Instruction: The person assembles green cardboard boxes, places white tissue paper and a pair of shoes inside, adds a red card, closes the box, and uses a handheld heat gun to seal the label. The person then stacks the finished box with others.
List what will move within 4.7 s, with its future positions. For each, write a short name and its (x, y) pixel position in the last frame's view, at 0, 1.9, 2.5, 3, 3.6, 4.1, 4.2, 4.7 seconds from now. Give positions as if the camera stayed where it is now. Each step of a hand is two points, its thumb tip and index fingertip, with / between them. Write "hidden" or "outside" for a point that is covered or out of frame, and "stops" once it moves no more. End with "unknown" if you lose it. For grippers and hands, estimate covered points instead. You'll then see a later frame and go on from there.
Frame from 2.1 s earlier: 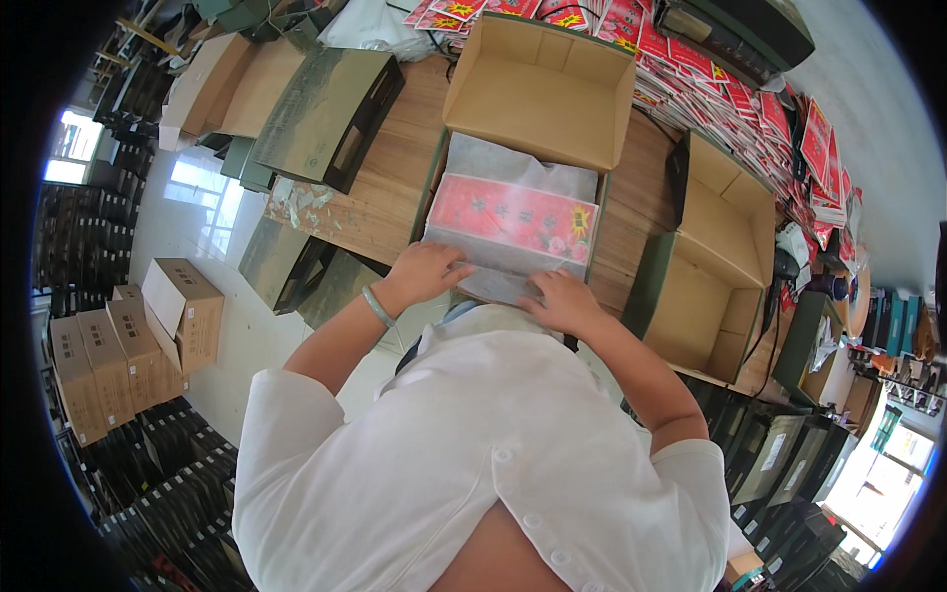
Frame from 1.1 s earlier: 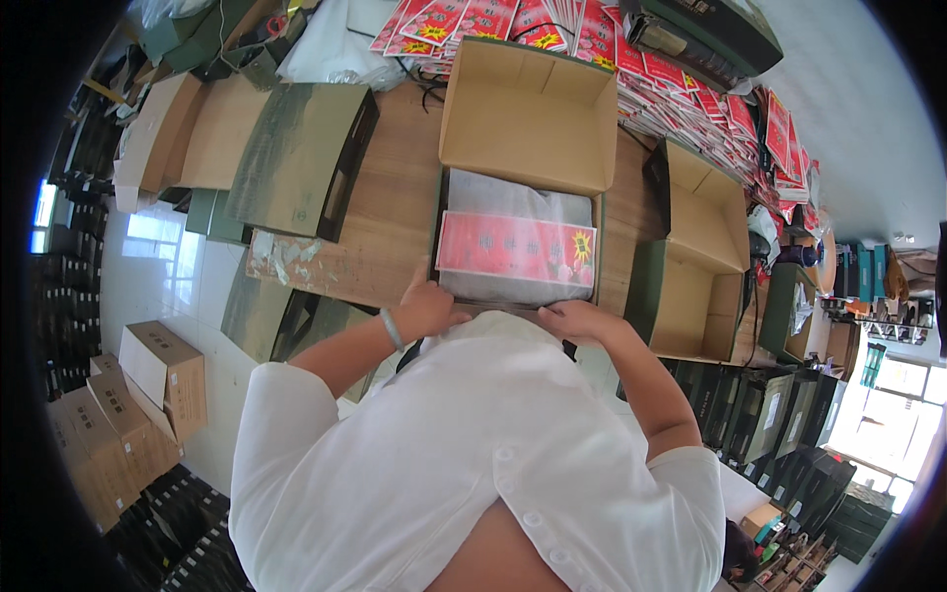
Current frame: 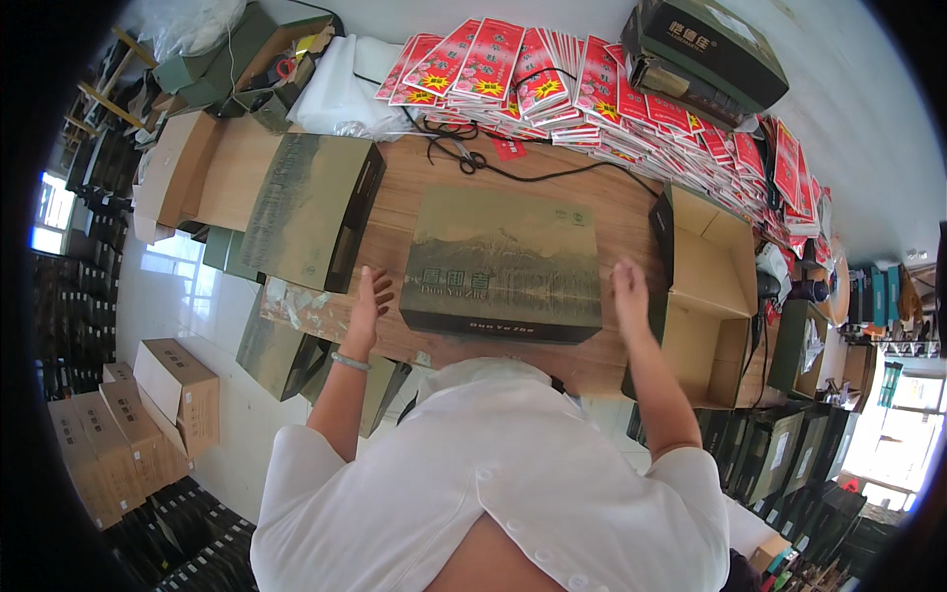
green shoe box with shipping sticker: (701, 303) (674, 313) (654, 303) (639, 306) (609, 270) (612, 302) (623, 305) (592, 265)
white barcode label: hidden hidden hidden hidden (643, 221) (647, 290) (655, 310) (627, 262)
left hand: (361, 270)/(388, 272) (618, 370)/(596, 350) (576, 347)/(557, 329) (587, 317)/(560, 301) (537, 260)/(493, 236) (649, 371)/(667, 305) (654, 388)/(680, 318) (624, 358)/(659, 287)
right hand: (617, 269)/(619, 259) (745, 305)/(746, 304) (721, 297)/(720, 284) (706, 341)/(695, 335) (729, 334)/(725, 318) (745, 311)/(763, 312) (738, 309)/(753, 309) (733, 303)/(730, 310)

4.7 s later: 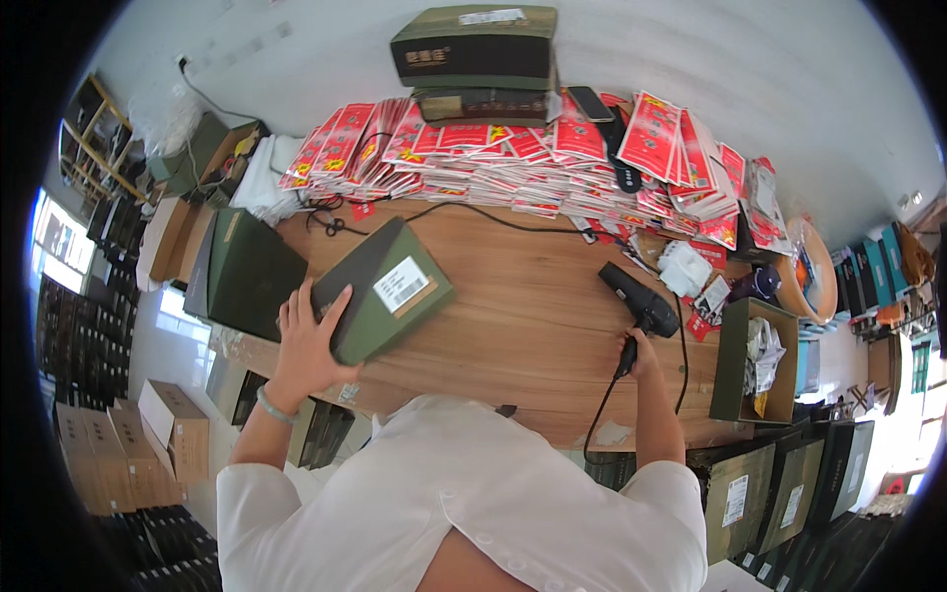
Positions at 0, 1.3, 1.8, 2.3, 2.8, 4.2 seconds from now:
black hair dryer: (644, 303) (451, 348) (453, 350) (446, 355) (446, 364) (448, 340)
white barcode label: (401, 284) (426, 279) (433, 284) (420, 301) hidden (419, 288)
left hand: (355, 364)/(349, 290) (358, 336)/(339, 280) (354, 357)/(331, 297) (353, 354)/(329, 295) unknown
right hand: (631, 325)/(628, 334) (488, 393)/(505, 368) (483, 400)/(499, 380) (477, 400)/(494, 379) (474, 413)/(498, 389) (473, 395)/(502, 369)

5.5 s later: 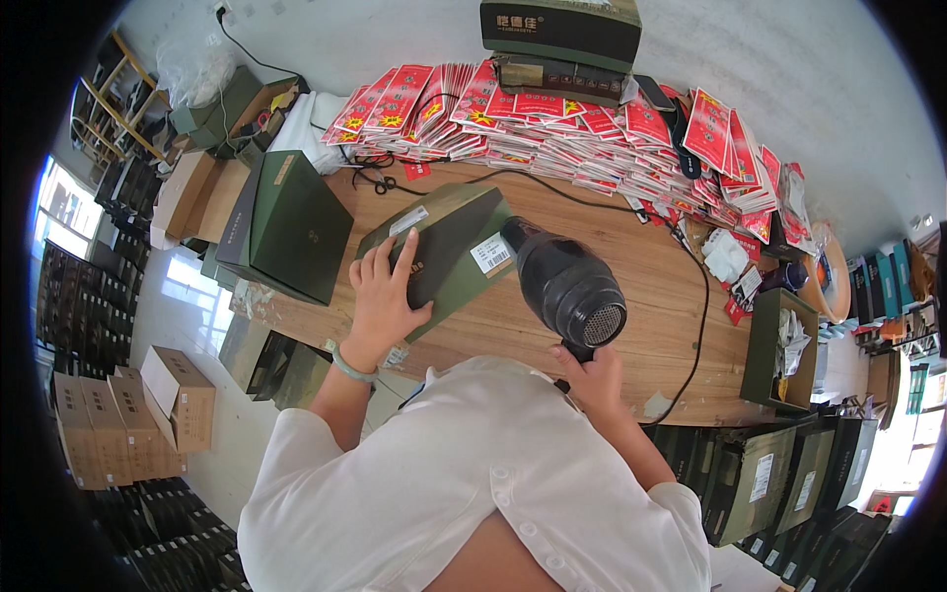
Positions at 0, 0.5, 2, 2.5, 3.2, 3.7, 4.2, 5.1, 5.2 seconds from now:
right hand: (554, 350)/(574, 323) (559, 355)/(576, 335) (564, 343)/(588, 317) (552, 354)/(571, 329) (549, 366)/(566, 347) (553, 372)/(577, 345) (567, 352)/(587, 331) (563, 356)/(582, 333) (563, 360)/(582, 336)

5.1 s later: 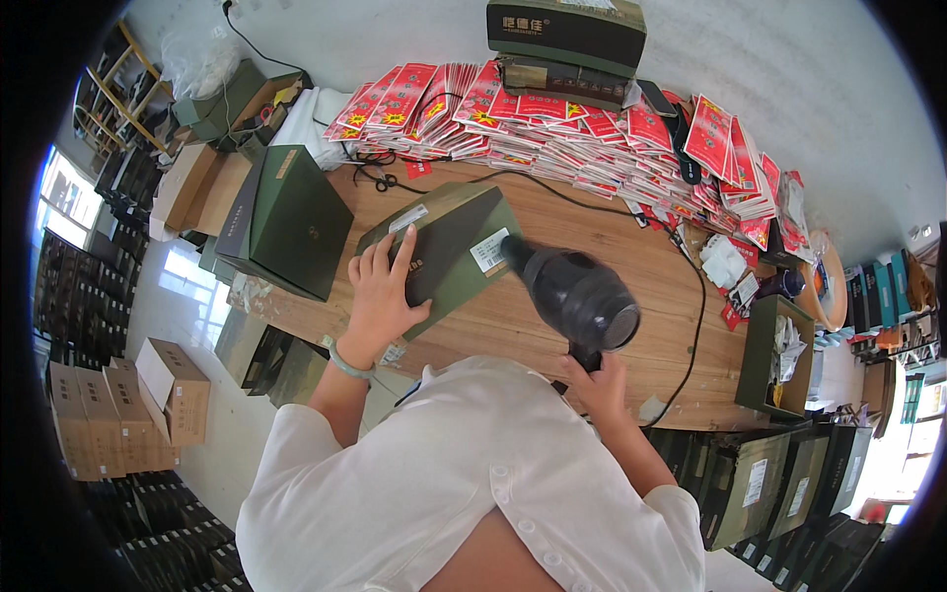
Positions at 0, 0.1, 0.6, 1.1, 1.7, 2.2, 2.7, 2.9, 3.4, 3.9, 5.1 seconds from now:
green shoe box with shipping sticker: (440, 252) (439, 252) (439, 252) (445, 274) (481, 299) (482, 311) (487, 314) (489, 314) (491, 315) (493, 317) (493, 309)
black hair dryer: (579, 296) (578, 298) (576, 287) (649, 279) (677, 307) stops
white barcode label: (490, 250) (490, 251) (490, 254) (490, 261) (529, 289) (536, 300) (536, 305) (536, 306) (537, 307) (538, 312) (589, 332)
right hand: (561, 357)/(579, 334) (561, 360)/(580, 337) (557, 349)/(579, 325) (619, 329)/(626, 331) (662, 322)/(676, 328) (561, 283)/(558, 268) (562, 285)/(551, 270) (559, 285)/(548, 269) (561, 291)/(561, 284) (562, 304)/(564, 296) (588, 316)/(587, 309)

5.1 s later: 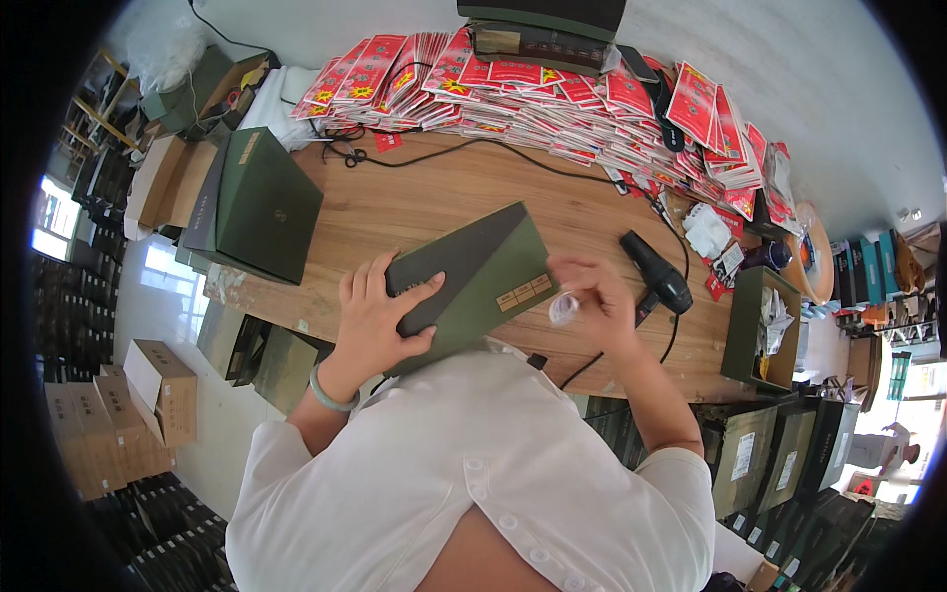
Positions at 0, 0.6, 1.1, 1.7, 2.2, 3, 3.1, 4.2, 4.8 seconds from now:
green shoe box: (256, 204) (256, 204) (258, 210) (325, 251) (322, 255) (319, 252) stops
green shoe box with shipping sticker: (465, 286) (539, 198) stops
white barcode label: (564, 308) (561, 279) (432, 268) (364, 264) (348, 260) (352, 261) stops
left hand: (423, 332)/(437, 284) (412, 152)/(388, 114) (260, 205)/(228, 162) (297, 296)/(305, 211) (299, 297)/(304, 210) (298, 296)/(310, 221) stops
right hand: (563, 290)/(561, 285) (544, 285)/(576, 261) (425, 277)/(443, 253) (358, 271)/(377, 245) (345, 267)/(362, 242) (333, 280)/(371, 239) (334, 279)/(372, 237) (332, 253)/(401, 196) (362, 235)/(382, 215)

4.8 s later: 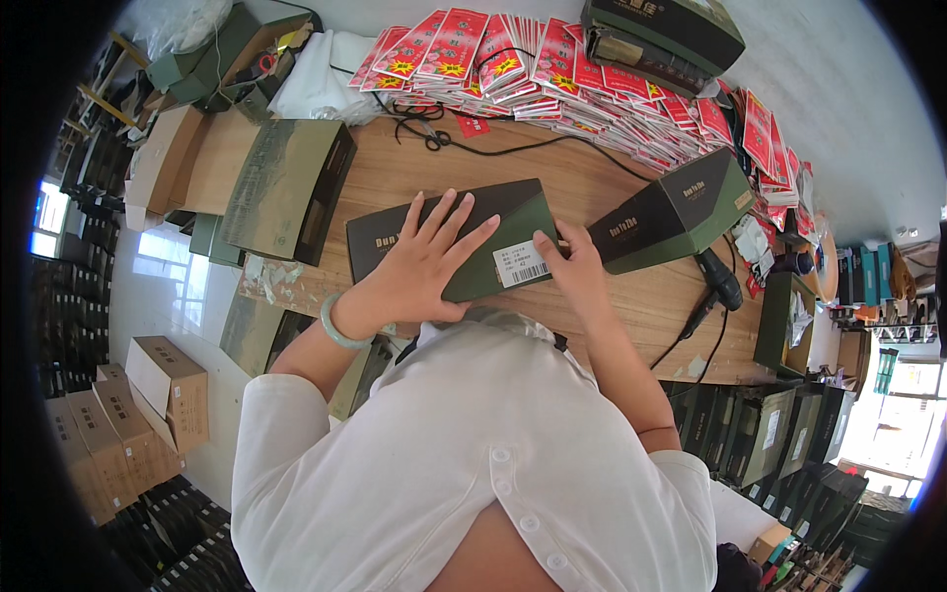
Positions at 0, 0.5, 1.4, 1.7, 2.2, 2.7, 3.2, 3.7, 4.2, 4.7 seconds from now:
green shoe box: (451, 243) (451, 242) (481, 251) (474, 318) (492, 357) (387, 442) (294, 560) (237, 553) (198, 543) (168, 528)
white barcode label: (521, 263) (522, 263) (547, 266) (555, 354) (434, 466) (353, 527) (307, 557) (234, 544) (197, 538) hidden
left hand: (464, 303)/(497, 218) (461, 304)/(510, 271) (435, 251)/(427, 190) (370, 309)/(401, 289) (436, 398)/(451, 383) (362, 474)/(375, 454) (304, 580)/(306, 569) (259, 580)/(257, 570) (203, 567)/(204, 567) (162, 516)/(153, 514)
right hand: (533, 240)/(543, 219) (535, 228)/(546, 232) (565, 234)/(559, 229) (595, 309)/(561, 306) (566, 335)/(538, 343) (403, 419)/(404, 409) (257, 540)/(284, 538) (205, 530)/(224, 539) (174, 524)/(190, 530) (148, 509)/(163, 516)

